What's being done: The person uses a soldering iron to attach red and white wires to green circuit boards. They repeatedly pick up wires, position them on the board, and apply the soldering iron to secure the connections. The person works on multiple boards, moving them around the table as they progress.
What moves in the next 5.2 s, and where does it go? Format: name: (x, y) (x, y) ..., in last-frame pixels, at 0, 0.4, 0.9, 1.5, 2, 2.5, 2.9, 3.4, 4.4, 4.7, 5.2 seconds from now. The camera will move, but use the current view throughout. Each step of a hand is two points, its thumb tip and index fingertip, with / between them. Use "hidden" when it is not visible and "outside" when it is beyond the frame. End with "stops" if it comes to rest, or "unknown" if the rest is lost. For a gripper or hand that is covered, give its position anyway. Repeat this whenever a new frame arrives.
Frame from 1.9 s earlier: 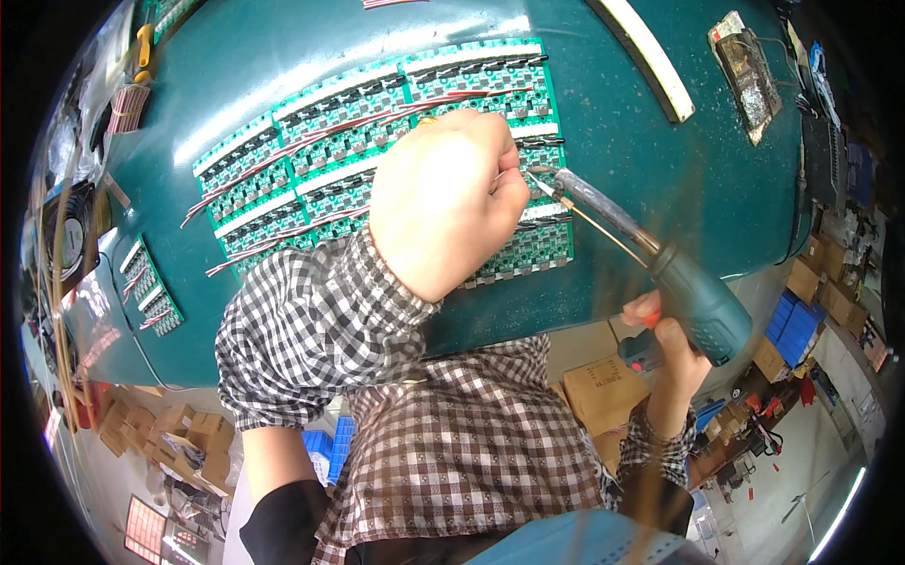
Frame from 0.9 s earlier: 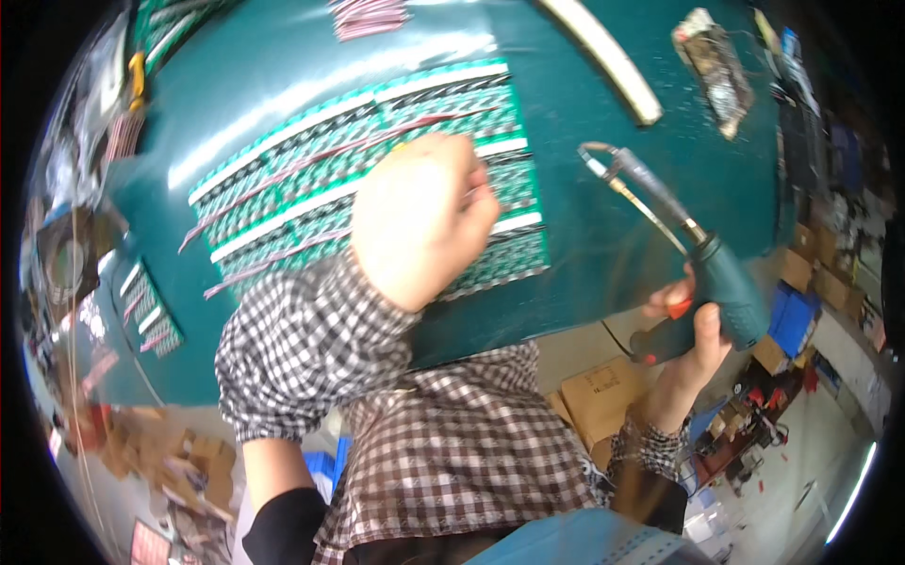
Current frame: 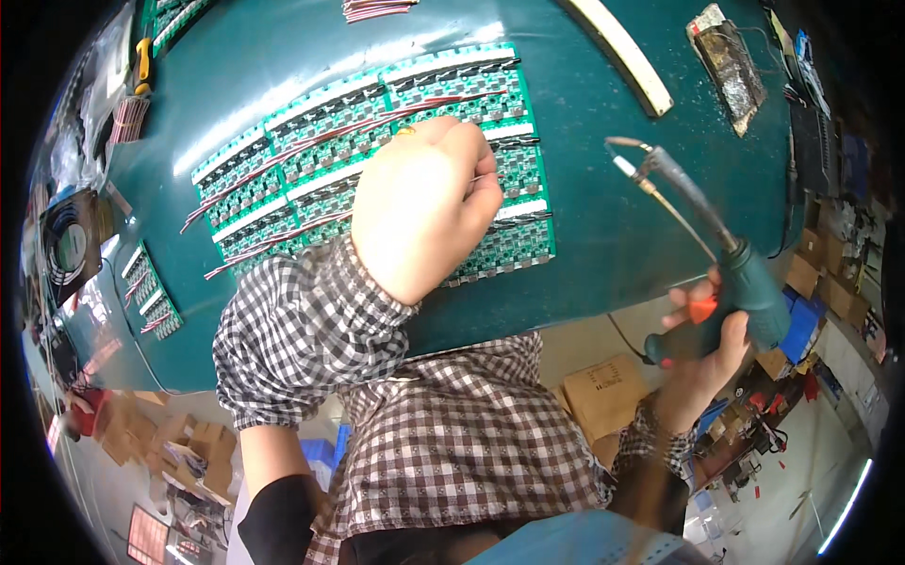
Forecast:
teal soldering gun with orange trigger: (738, 266) (679, 272) (665, 278) (659, 271) (664, 274) (665, 272) (662, 275) stops
right hand: (741, 316)/(714, 263) (669, 325)/(658, 282) (647, 330)/(647, 283) (640, 335)/(644, 279) (646, 331)/(647, 282) (649, 331)/(646, 287) (645, 334)/(641, 301) (640, 334)/(639, 301) stops

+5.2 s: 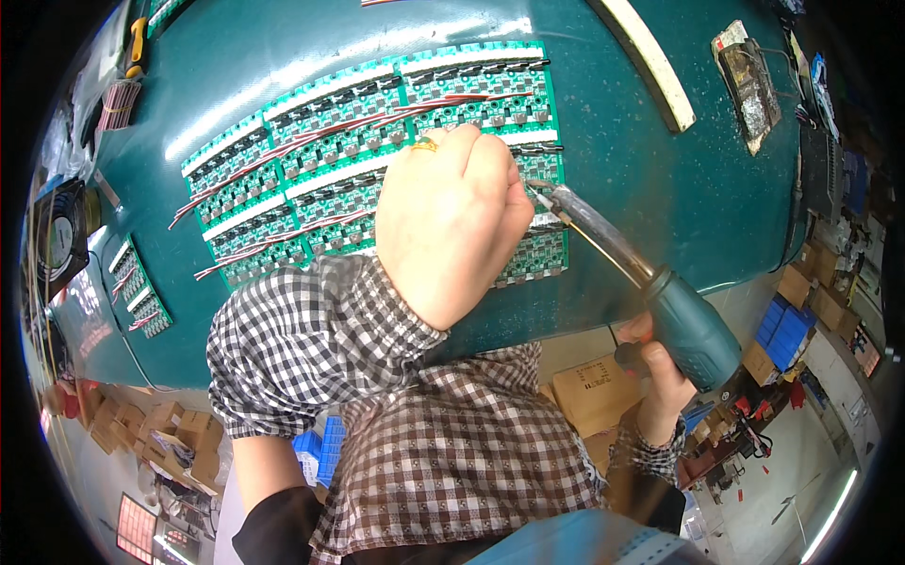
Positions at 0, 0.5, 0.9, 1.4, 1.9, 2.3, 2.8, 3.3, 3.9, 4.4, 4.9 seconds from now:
teal soldering gun with orange trigger: (665, 291) (678, 289) (717, 243) (724, 242) (681, 288) (669, 297) (663, 296) (662, 296) (662, 297) (663, 295) (670, 298)
short red and white wire: hidden hidden hidden (498, 190) (509, 189) (516, 189) hidden hidden hidden hidden hidden
left hand: (498, 181)/(500, 178) (498, 180)/(497, 177) (503, 187)/(501, 176) (467, 82)/(465, 27) (486, 196)/(492, 185) (499, 194)/(498, 181) (495, 188)/(499, 181) stops
right hand: (648, 349)/(641, 321) (656, 350)/(653, 311) (725, 283)/(687, 244) (733, 281)/(694, 236) (683, 340)/(659, 286) (658, 351)/(641, 317) (631, 361)/(657, 292) stops

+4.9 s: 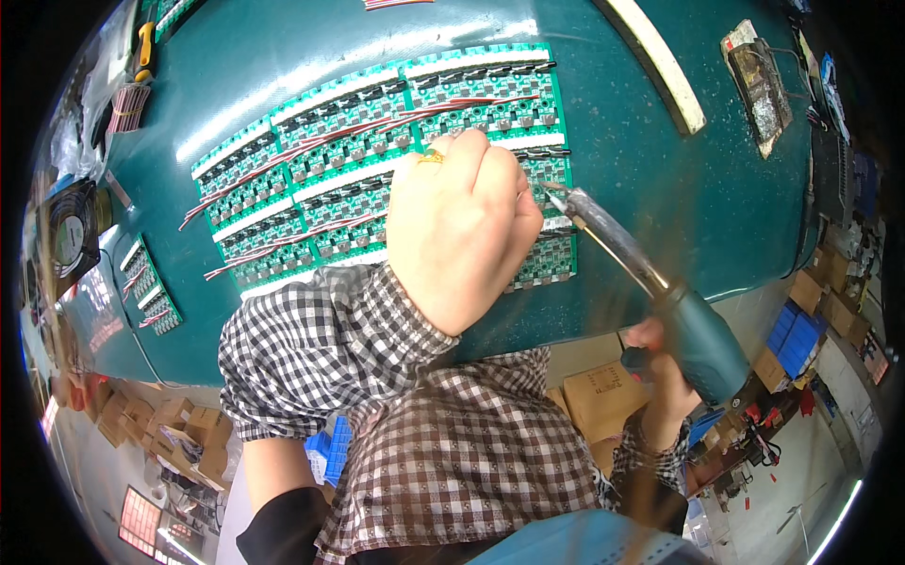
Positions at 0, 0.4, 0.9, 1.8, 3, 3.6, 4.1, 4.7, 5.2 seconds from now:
teal soldering gun with orange trigger: (679, 304) (689, 299) (733, 230) (753, 252) (759, 225) (759, 226) (757, 223) (751, 221) (749, 222)
green circuit board panel: (499, 164) (499, 164) (499, 164) (538, 162) (619, 207) (614, 200) (614, 214) (612, 223) (615, 233)
short red and white wire: hidden hidden (508, 200) (562, 209) (650, 294) (643, 281) (637, 281) (627, 289) (625, 299)
right hand: (638, 363)/(670, 300) (665, 358)/(660, 320) (748, 274)/(703, 227) (757, 285)/(730, 238) (758, 265)/(731, 224) (758, 264)/(730, 222) (749, 258)/(721, 219) stops

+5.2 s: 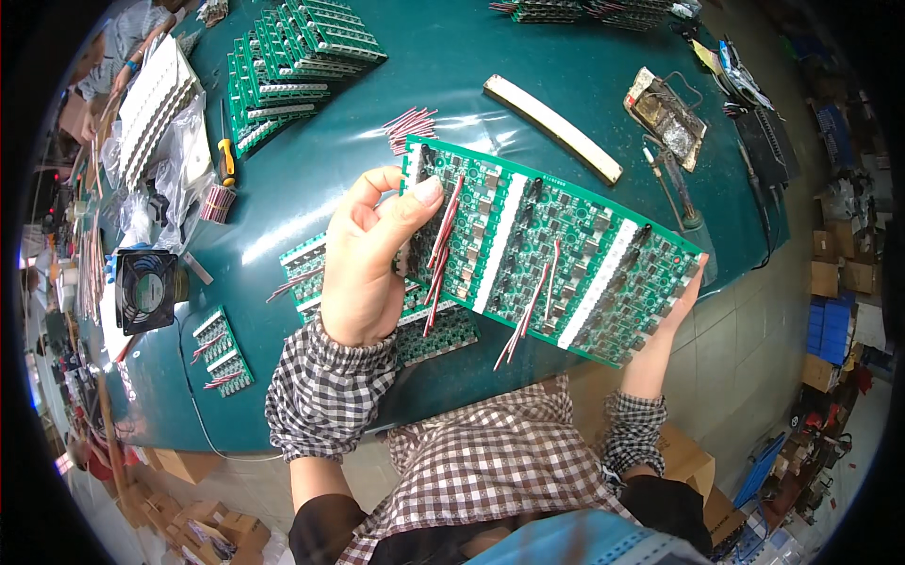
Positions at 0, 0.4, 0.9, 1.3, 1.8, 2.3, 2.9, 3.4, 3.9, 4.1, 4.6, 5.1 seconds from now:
teal soldering gun with orange trigger: (694, 227) (694, 229) (693, 229) (695, 231) (694, 231) (695, 232) (695, 229) (697, 231) (696, 236) (649, 261) (617, 276) (651, 229)
green circuit board panel: (539, 250) (538, 254) (539, 250) (536, 250) (534, 248) (509, 244) (497, 244) (501, 249) (493, 251) stops
short red and white wire: (552, 280) (550, 285) (553, 289) (554, 292) (554, 282) (526, 266) (486, 262) (489, 264) (482, 266) (480, 268) hidden hidden
left hand: (429, 192)/(421, 177) (433, 192)/(421, 176) (435, 194)/(418, 175) (437, 196)/(419, 176) (446, 194)/(427, 175) (509, 181)/(488, 159) (488, 179)/(476, 157) (483, 183)/(481, 163) (456, 207)/(449, 170) (434, 223)/(430, 180) (436, 222)/(430, 183) (404, 156)/(402, 150)
right hand: (701, 255)/(676, 233) (703, 254)/(670, 238) (703, 255)/(668, 238) (705, 256)/(670, 237) (709, 257)/(673, 238) (713, 262)/(677, 239) (713, 261)/(679, 239) (713, 261)/(679, 239) (712, 268)/(674, 245) (670, 295)/(628, 270) (633, 312)/(594, 280) (670, 257)/(631, 239)

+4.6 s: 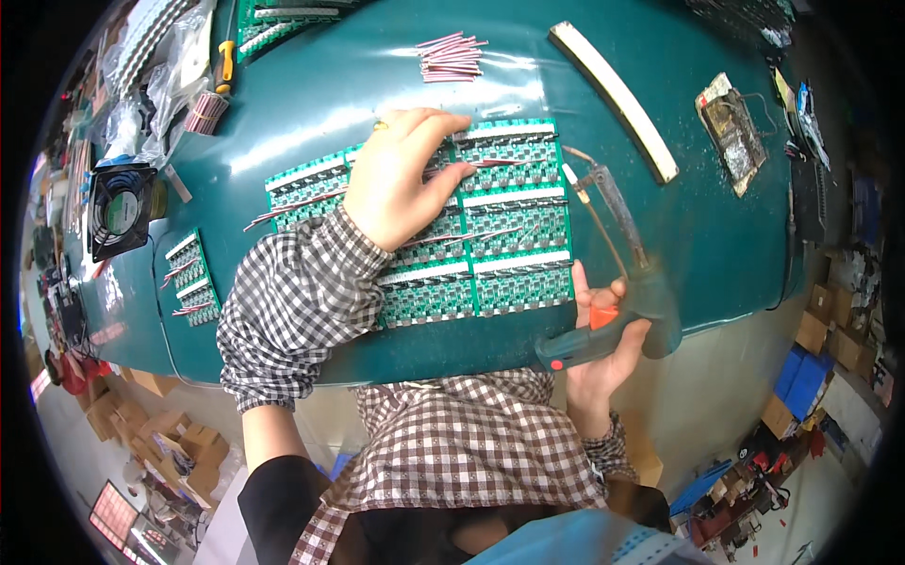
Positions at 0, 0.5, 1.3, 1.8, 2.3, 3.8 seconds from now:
teal soldering gun with orange trigger: (646, 282) (690, 241) (697, 219) (711, 236) (704, 238) (703, 228)
short red and white wire: hidden hidden hidden hidden outside (211, 26)
left hand: (462, 168)/(466, 122) (439, 84)/(438, 75) (476, 64)/(465, 47) (482, 64)/(476, 54) (411, 3)/outside (180, 105)/(243, 60)
right hand: (652, 327)/(620, 277) (701, 277)/(665, 243) (707, 248)/(681, 223) (719, 256)/(690, 235) (715, 269)/(684, 239) (711, 254)/(686, 230)

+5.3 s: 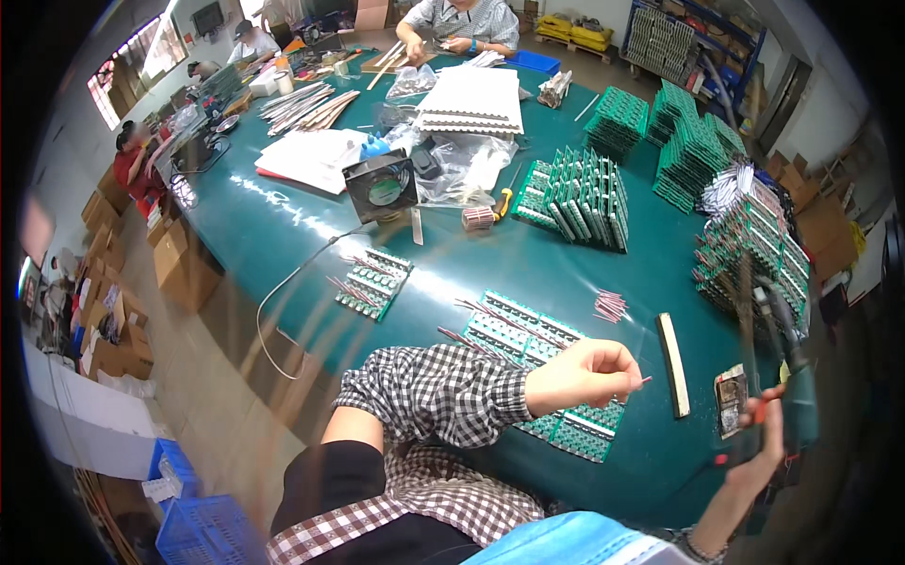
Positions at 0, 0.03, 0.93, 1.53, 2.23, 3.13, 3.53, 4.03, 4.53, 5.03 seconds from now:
teal soldering gun with orange trigger: (795, 381) (782, 387) (696, 422) (680, 411) (686, 408) (686, 415) (689, 419) (700, 454) (693, 480) (692, 483)
short red and white wire: (643, 380) (642, 382) (632, 410) (626, 425) (636, 424) (638, 421) (635, 420) (616, 402) (622, 403) (599, 404)
left hand: (636, 383)/(634, 385) (633, 385)/(632, 386) (617, 417)/(613, 417) (617, 429)/(617, 425) (624, 426)/(624, 419) (628, 422)/(627, 419) (628, 421)/(627, 418) (614, 405)/(612, 402) (615, 404)/(614, 401) (599, 406)/(601, 402)
right hand: (775, 401)/(779, 387) (762, 406)/(766, 392) (644, 439)/(664, 422) (633, 431)/(653, 416) (642, 427)/(667, 414) (642, 430)/(668, 417) (640, 430)/(661, 420) (693, 471)/(683, 453) (684, 497)/(678, 482) (683, 499)/(676, 486)

